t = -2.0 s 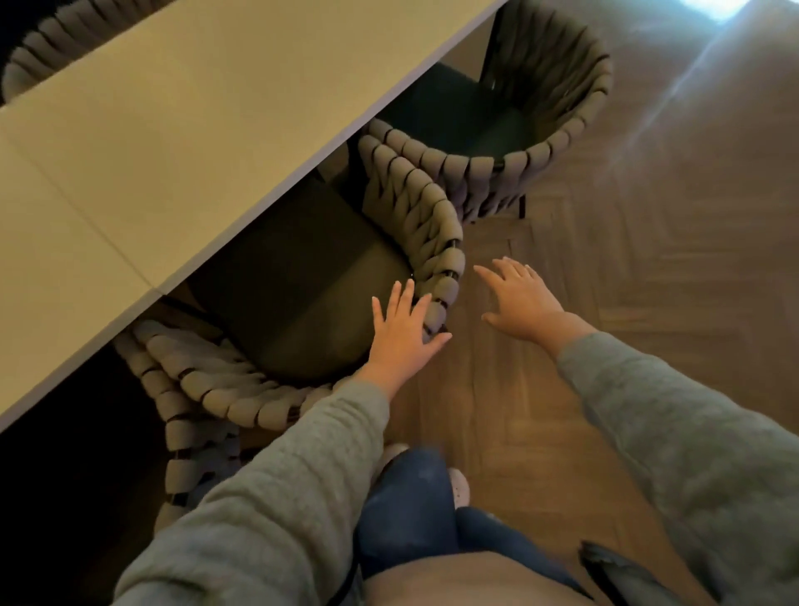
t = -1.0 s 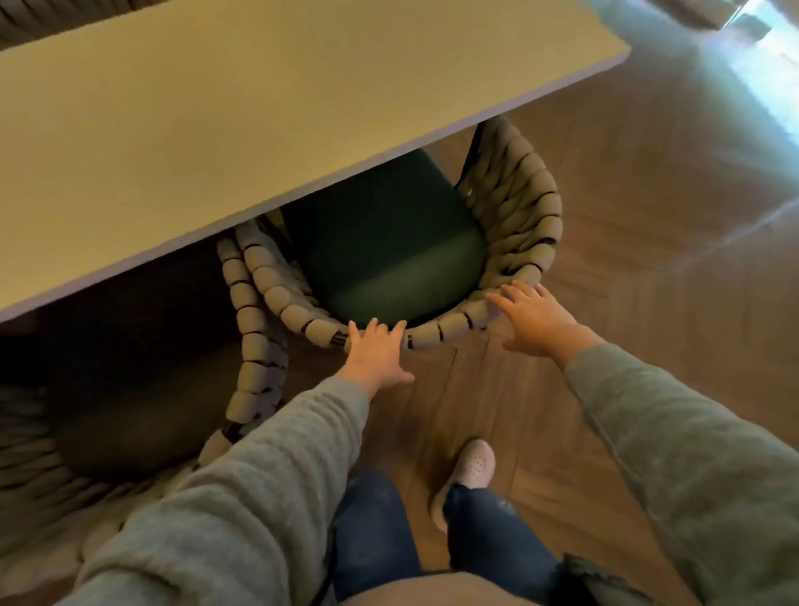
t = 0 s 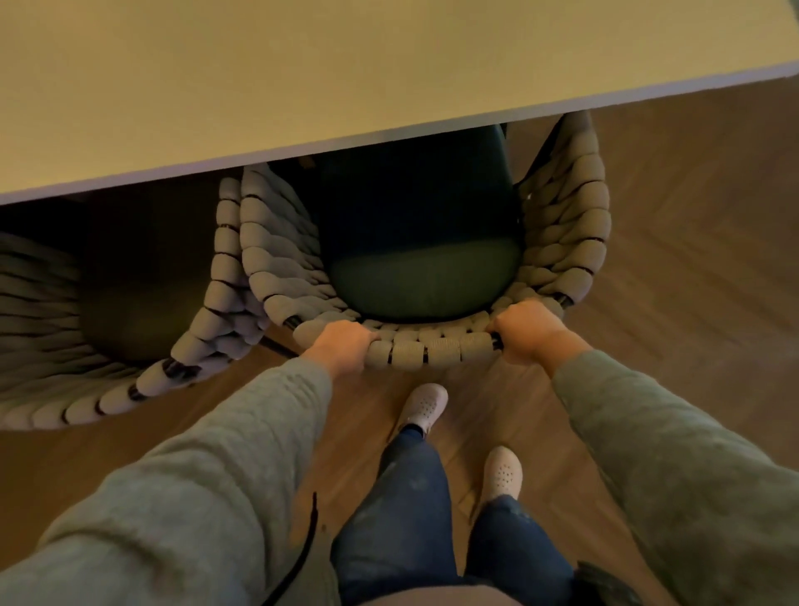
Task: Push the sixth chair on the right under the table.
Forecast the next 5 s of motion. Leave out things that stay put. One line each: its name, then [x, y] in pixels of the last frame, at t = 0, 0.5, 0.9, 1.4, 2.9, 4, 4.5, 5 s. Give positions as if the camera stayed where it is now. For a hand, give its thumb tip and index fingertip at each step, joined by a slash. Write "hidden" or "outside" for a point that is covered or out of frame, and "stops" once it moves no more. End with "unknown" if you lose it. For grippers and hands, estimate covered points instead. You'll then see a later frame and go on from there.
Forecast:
woven gray chair with green seat: [424, 244] [448, 268] [473, 278] [497, 252] [521, 223] [508, 227] stops
left hand: [366, 358]/[379, 347] [405, 404]/[409, 393] [442, 422]/[445, 409] [477, 387]/[482, 376] [538, 329]/[540, 322] [530, 329]/[533, 316] stops
right hand: [502, 341]/[498, 344] [540, 388]/[543, 396] [582, 407]/[578, 409] [618, 369]/[607, 371] [679, 304]/[667, 311] [665, 301]/[654, 306] [672, 303]/[660, 306] [673, 304]/[650, 305]

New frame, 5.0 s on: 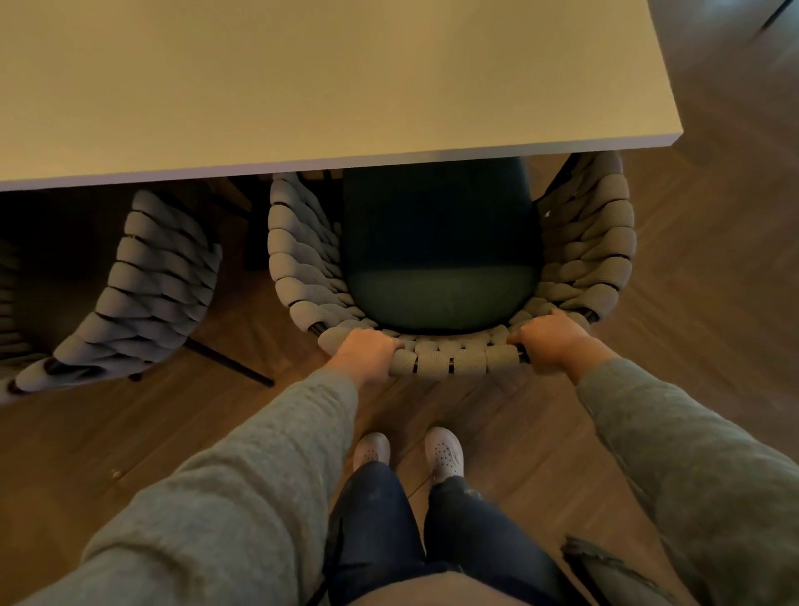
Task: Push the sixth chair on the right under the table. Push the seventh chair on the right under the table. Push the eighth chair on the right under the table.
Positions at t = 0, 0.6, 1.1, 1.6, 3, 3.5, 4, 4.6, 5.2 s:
woven gray chair with green seat: [446, 254] [466, 253] stops
woven gray chair with dark olive seat: [94, 285] [94, 285] [94, 285] [94, 285] [153, 298] [193, 280] [214, 271] [223, 272] [240, 270]
left hand: [392, 368]/[403, 351] [265, 400]/[268, 341] [13, 474]/outside outside outside outside/[8, 390] outside/[33, 364] [6, 379]/[40, 359] outside/[16, 348]
right hand: [529, 354]/[513, 352] [279, 387]/[259, 316] [88, 419]/[68, 349] [29, 408]/[19, 347] [40, 426]/[48, 416] [92, 393]/[94, 379] [121, 360]/[121, 347] [127, 360]/[127, 344] [44, 393]/[73, 340]

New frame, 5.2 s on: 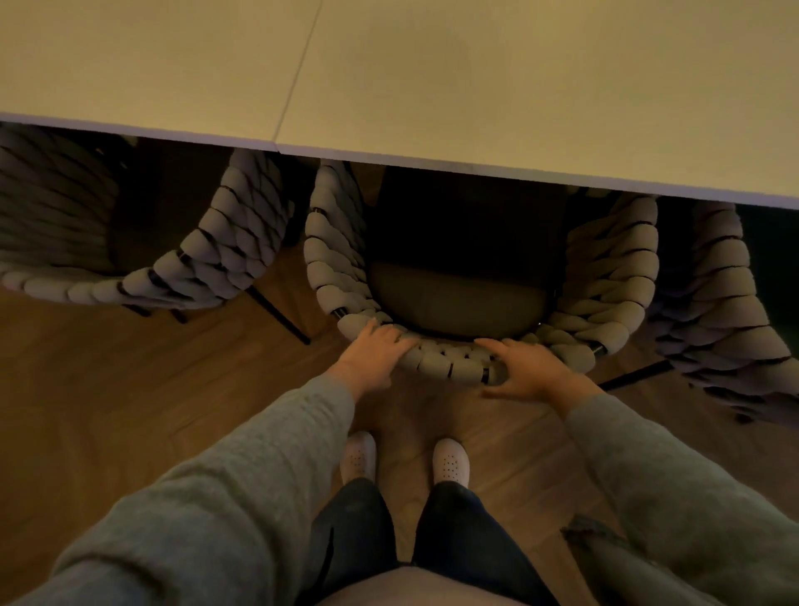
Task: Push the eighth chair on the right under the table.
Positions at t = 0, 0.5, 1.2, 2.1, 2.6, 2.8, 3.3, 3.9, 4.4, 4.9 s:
woven gray chair with dark olive seat: [472, 269] [509, 263] [509, 263] [509, 263] [509, 263] [509, 263] [509, 263] [509, 263] [509, 263] hidden
woven gray chair with dark olive seat: [144, 219] [144, 219] [144, 219] [131, 220] [118, 240] [121, 236] [131, 223] [135, 216] [133, 220] [331, 210]
left hand: [392, 375]/[418, 332] [219, 381]/[230, 324] [34, 314]/[40, 265] [18, 288]/[37, 286] outside/[13, 315] outside/[8, 307] [8, 290]/[22, 287] [22, 282]/[41, 278] [4, 294]/[21, 257] outside
right hand: [475, 391]/[476, 335] [274, 367]/[265, 312] [109, 307]/[105, 261] [101, 303]/[113, 304] [76, 340]/[88, 334] [84, 333]/[98, 327] [103, 313]/[116, 308] [101, 298]/[113, 288] [92, 311]/[103, 276] outside

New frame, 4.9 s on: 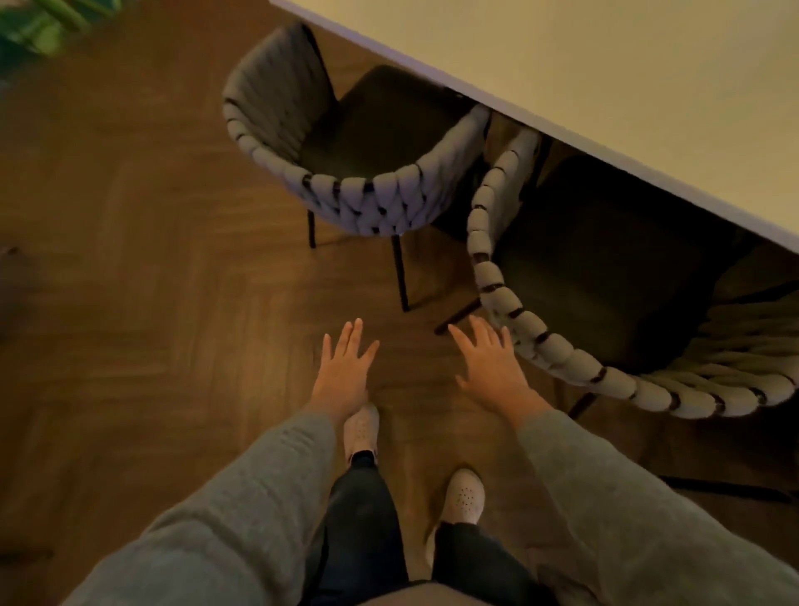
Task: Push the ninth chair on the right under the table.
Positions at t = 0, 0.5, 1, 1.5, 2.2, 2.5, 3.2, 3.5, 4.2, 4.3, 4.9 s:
left hand: [362, 378]/[376, 333] [205, 284]/[196, 261] [136, 196]/[124, 177] [129, 90]/[124, 70] outside outside outside outside outside outside outside
right hand: [453, 373]/[450, 319] [248, 271]/[255, 235] [171, 161]/[173, 132] [180, 73]/[184, 50] outside outside outside outside outside outside outside

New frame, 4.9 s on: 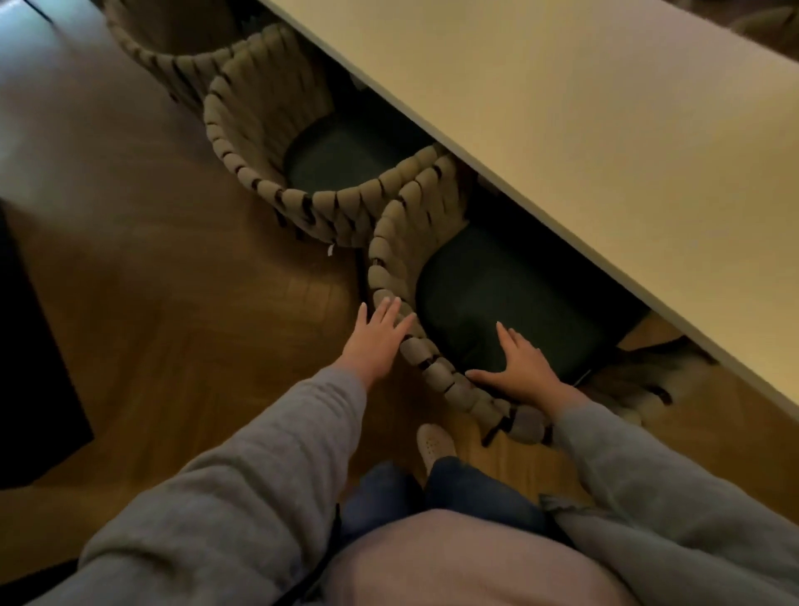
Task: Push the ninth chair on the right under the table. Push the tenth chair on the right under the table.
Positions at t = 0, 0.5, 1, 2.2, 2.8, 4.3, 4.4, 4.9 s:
woven beige chair with green seat: [518, 306] [509, 310] [500, 308] [544, 351] [541, 351] [551, 356] [553, 360] [571, 367]
left hand: [383, 354]/[414, 309] [381, 311]/[413, 306] [379, 310]/[402, 310] [432, 356]/[453, 359] [432, 361]/[453, 363] [433, 363]/[462, 361] [433, 362]/[467, 358] [358, 304]/[402, 290]
right hand: [466, 373]/[500, 322] [446, 405]/[463, 377] [461, 402]/[459, 387] [526, 466]/[516, 444] [527, 472]/[520, 449] [530, 475]/[523, 450] [513, 472]/[519, 447] [399, 338]/[428, 297]

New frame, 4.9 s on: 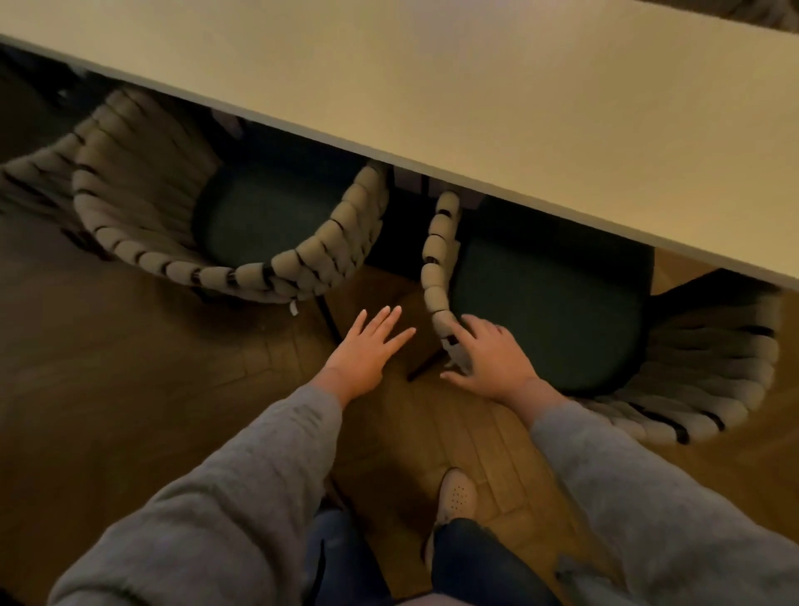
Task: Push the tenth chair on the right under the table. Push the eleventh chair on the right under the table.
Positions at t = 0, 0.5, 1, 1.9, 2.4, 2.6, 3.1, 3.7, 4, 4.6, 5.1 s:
woven beige chair with green seat: [243, 206] [243, 206] [243, 206] [248, 209] [258, 223] [265, 219] [269, 219] [278, 222] [278, 223] [287, 212] [287, 212]
left hand: [374, 357]/[413, 322] [160, 323]/[189, 278] [121, 271]/[151, 230] [112, 254]/[140, 254] [124, 276]/[156, 273] [136, 271]/[165, 268] [145, 257]/[174, 257] [156, 267]/[187, 262] [155, 268]/[187, 263] [142, 270]/[172, 237] outside
right hand: [440, 372]/[445, 317] [239, 323]/[248, 267] [216, 286]/[228, 234] [212, 295]/[218, 289] [222, 314]/[229, 307] [231, 305]/[239, 298] [238, 295]/[243, 287] [251, 296]/[254, 290] [253, 299]/[253, 291] [190, 299]/[231, 255] outside

